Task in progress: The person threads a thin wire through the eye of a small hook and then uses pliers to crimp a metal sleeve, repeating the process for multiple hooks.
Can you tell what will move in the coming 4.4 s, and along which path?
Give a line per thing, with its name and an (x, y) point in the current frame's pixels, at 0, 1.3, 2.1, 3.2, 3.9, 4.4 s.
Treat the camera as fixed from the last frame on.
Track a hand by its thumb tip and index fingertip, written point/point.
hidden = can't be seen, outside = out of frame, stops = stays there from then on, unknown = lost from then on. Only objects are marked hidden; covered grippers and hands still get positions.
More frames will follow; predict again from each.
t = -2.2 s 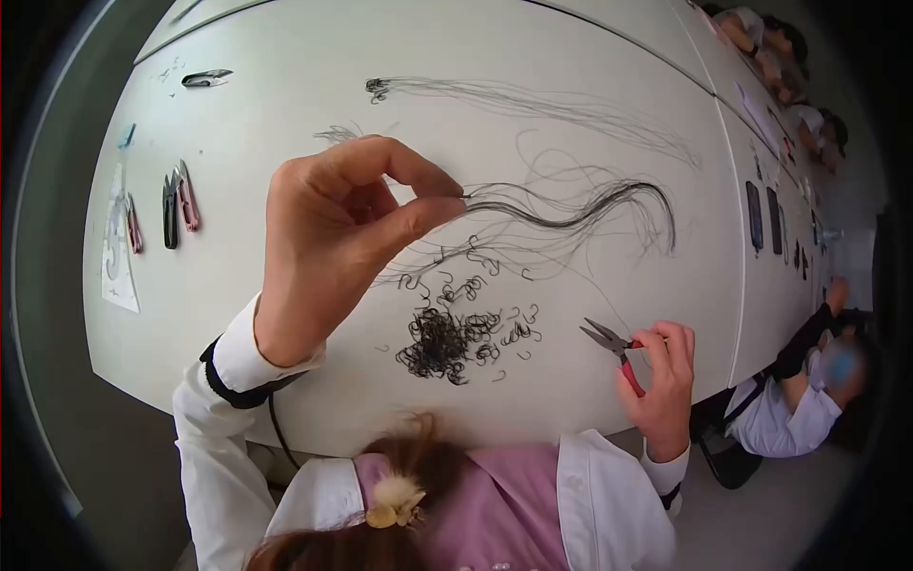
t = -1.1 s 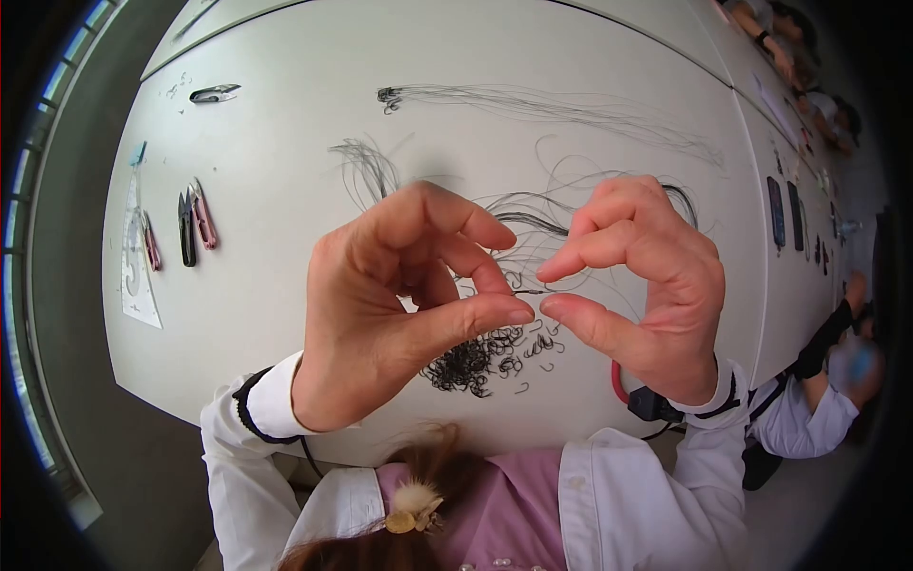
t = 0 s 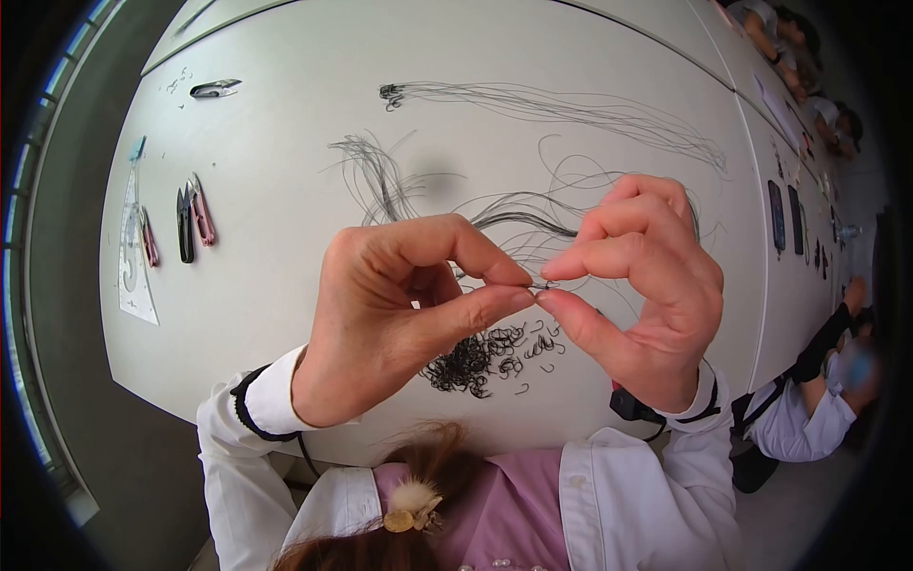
small black hook with attached line: (536, 287) (535, 276) (543, 302) (398, 90) hidden hidden
left hand: (518, 302)/(501, 295) (516, 285)/(511, 300) (479, 305)/(528, 284) (393, 92)/(381, 98) (343, 116)/(343, 138) (362, 134)/(363, 150)
right hand: (562, 296)/(566, 270) (558, 281)/(571, 264) (567, 305)/(576, 287) (721, 154)/(721, 137) (450, 288)/(440, 281) (451, 268)/(450, 270)

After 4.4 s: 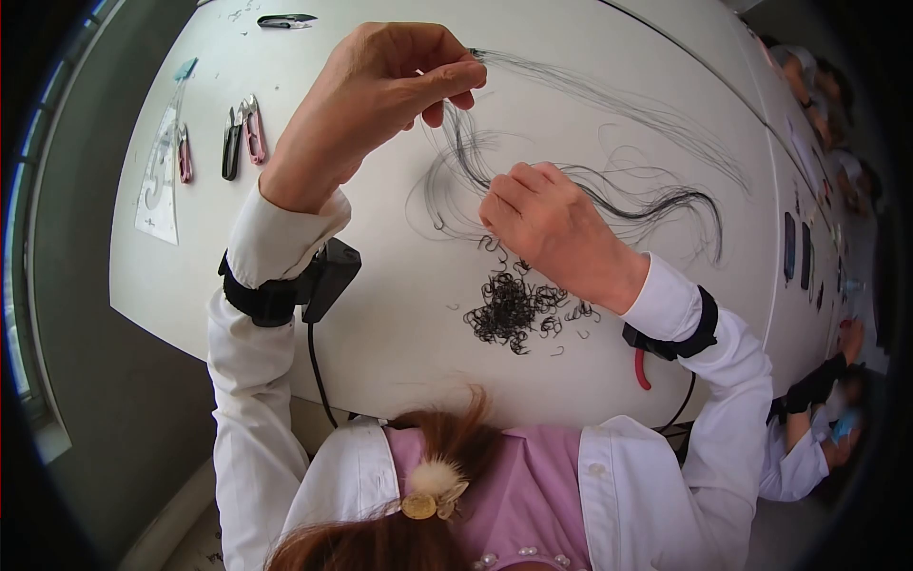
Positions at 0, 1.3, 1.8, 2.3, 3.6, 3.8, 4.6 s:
thin dark wire strand: (484, 218) (641, 150) (634, 149) (614, 168) (568, 200) (561, 188) (621, 203)
left hand: (483, 68)/(471, 86) (502, 92)/(485, 104) (452, 46)/(440, 63) (590, 183)/(595, 171) (508, 190)/(511, 179) (447, 178)/(457, 159) (509, 317)/(525, 306)
right hand: (511, 218)/(512, 219) (757, 227)/(749, 232) (779, 226)/(772, 222) (623, 219)/(594, 166) (592, 202)/(589, 209) (614, 200)/(610, 201) (632, 201)/(627, 207)

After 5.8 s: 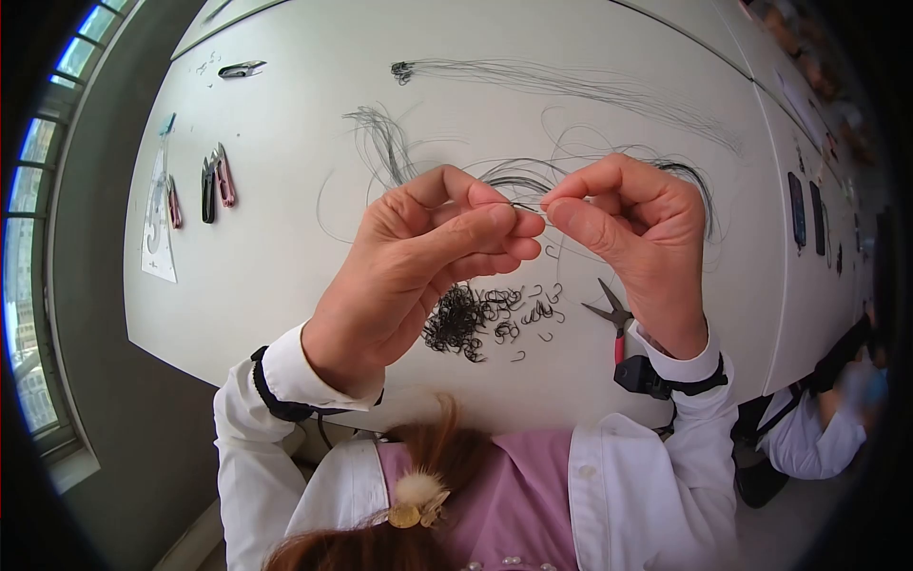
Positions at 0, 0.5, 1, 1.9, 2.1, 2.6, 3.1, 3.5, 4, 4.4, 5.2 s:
thin dark wire strand: (544, 208) (555, 206) (569, 160) (578, 164) (578, 177) (589, 180) (585, 175) (591, 189) (583, 206) (604, 177) (584, 206)
small black hook: (521, 207) (557, 219) (549, 153) (566, 178) (574, 184) (578, 193) (579, 197) (577, 203) stops
left hand: (495, 207)/(501, 214) (550, 228)/(552, 227) (535, 161)/(533, 170) (562, 173)/(550, 192) (573, 181)/(563, 202) (577, 188)/(557, 217) (580, 191)/(560, 222) (575, 200)/(554, 225) (581, 205)/(562, 234) (577, 205)/(567, 227) (569, 202)/(562, 216)
right hand: (551, 209)/(551, 208) (570, 196)/(569, 197) (588, 168)/(580, 169) (596, 157)/(569, 128) (586, 186)/(583, 173) (592, 194)/(600, 174) (593, 206)/(597, 141) (600, 197)/(608, 178) (593, 211)/(601, 201) (620, 184)/(629, 184) (599, 210)/(603, 200)

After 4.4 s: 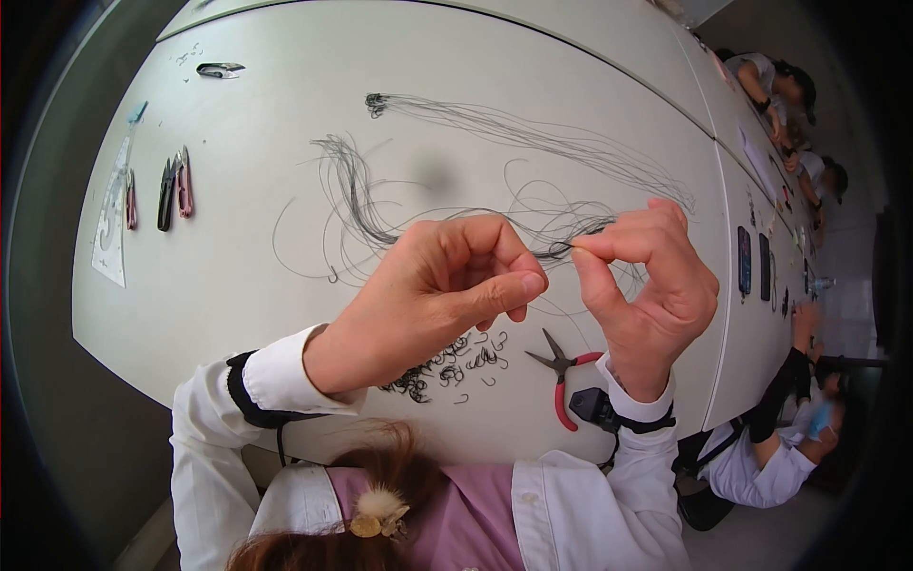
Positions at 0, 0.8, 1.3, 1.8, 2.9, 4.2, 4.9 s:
thin dark wire strand: (566, 248) (545, 275) (543, 281) (537, 278) (558, 293) (572, 267) (564, 284)
small black hook: (545, 278) (542, 278) (529, 282) (533, 274) (546, 292) (524, 279) (522, 273)
left hand: (539, 275)/(526, 292) (533, 273)/(523, 282) (531, 304)/(530, 290) (518, 286)/(503, 293) (518, 303)/(504, 308) (492, 284)/(490, 281) (490, 281)/(501, 274)
right hand: (579, 253)/(589, 257) (557, 277)/(564, 271) (567, 280)/(565, 275) (553, 279)/(559, 269) (594, 213)/(522, 195) (604, 282)/(613, 267) (601, 301)/(607, 285)

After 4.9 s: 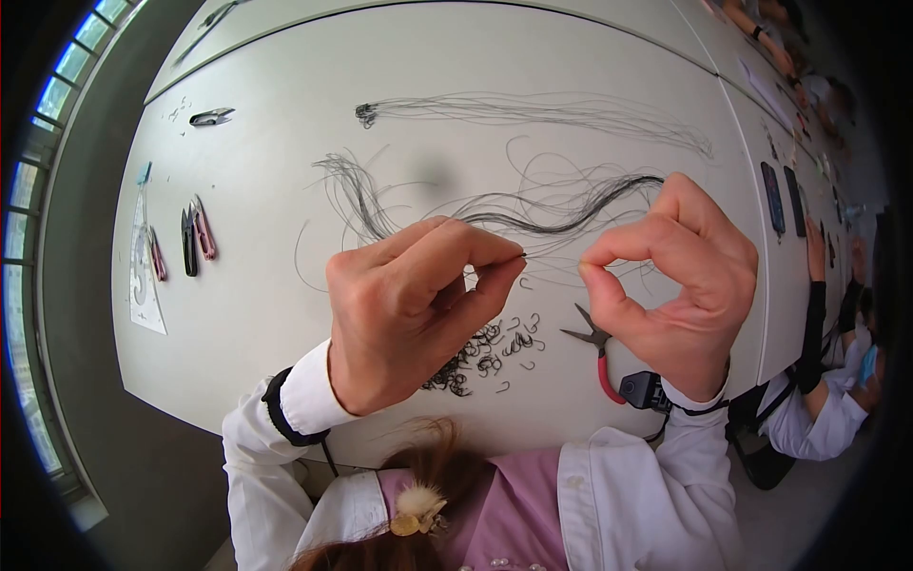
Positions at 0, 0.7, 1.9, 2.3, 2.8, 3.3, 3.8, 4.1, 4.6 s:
thin dark wire strand: (566, 260) (565, 256) (536, 281) stops
small black hook: (522, 256) (523, 260) (533, 281) stops
left hand: (492, 269)/(499, 261) (489, 272)/(497, 264) (505, 293)/(522, 274) (515, 298)/(512, 283) (500, 296)/(502, 295) stops
right hand: (611, 270)/(610, 254) (614, 261)/(612, 247) (545, 286)/(551, 278) (543, 280)/(549, 279) (546, 281)/(549, 283) (546, 283)/(546, 271) stops

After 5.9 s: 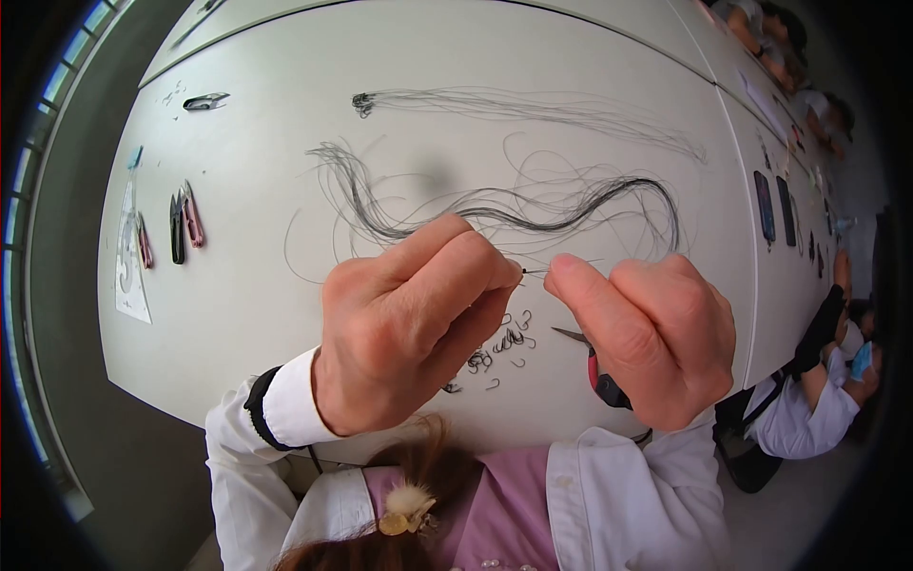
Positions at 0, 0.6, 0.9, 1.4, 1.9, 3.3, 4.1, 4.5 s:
thin dark wire strand: (542, 271) (535, 282) (532, 257) (590, 267) (490, 267) (562, 317) (549, 310) (547, 291)
small black hook: (522, 271) (510, 258) (512, 260) (490, 241) (465, 220) (546, 301) (541, 305) (530, 284)
left hand: (481, 285)/(487, 285) (478, 280)/(473, 281) (487, 287)/(470, 285) (498, 302)/(480, 299) (456, 241)/(439, 246) (507, 315)/(507, 311) (513, 323)/(500, 317) (497, 300)/(486, 298)
right hand: (571, 295)/(571, 269) (565, 306)/(567, 289) (535, 297)/(548, 272) (541, 270)/(545, 261) (518, 284)/(521, 277) (512, 303)/(510, 289) (515, 310)/(509, 284) (549, 312)/(555, 275)

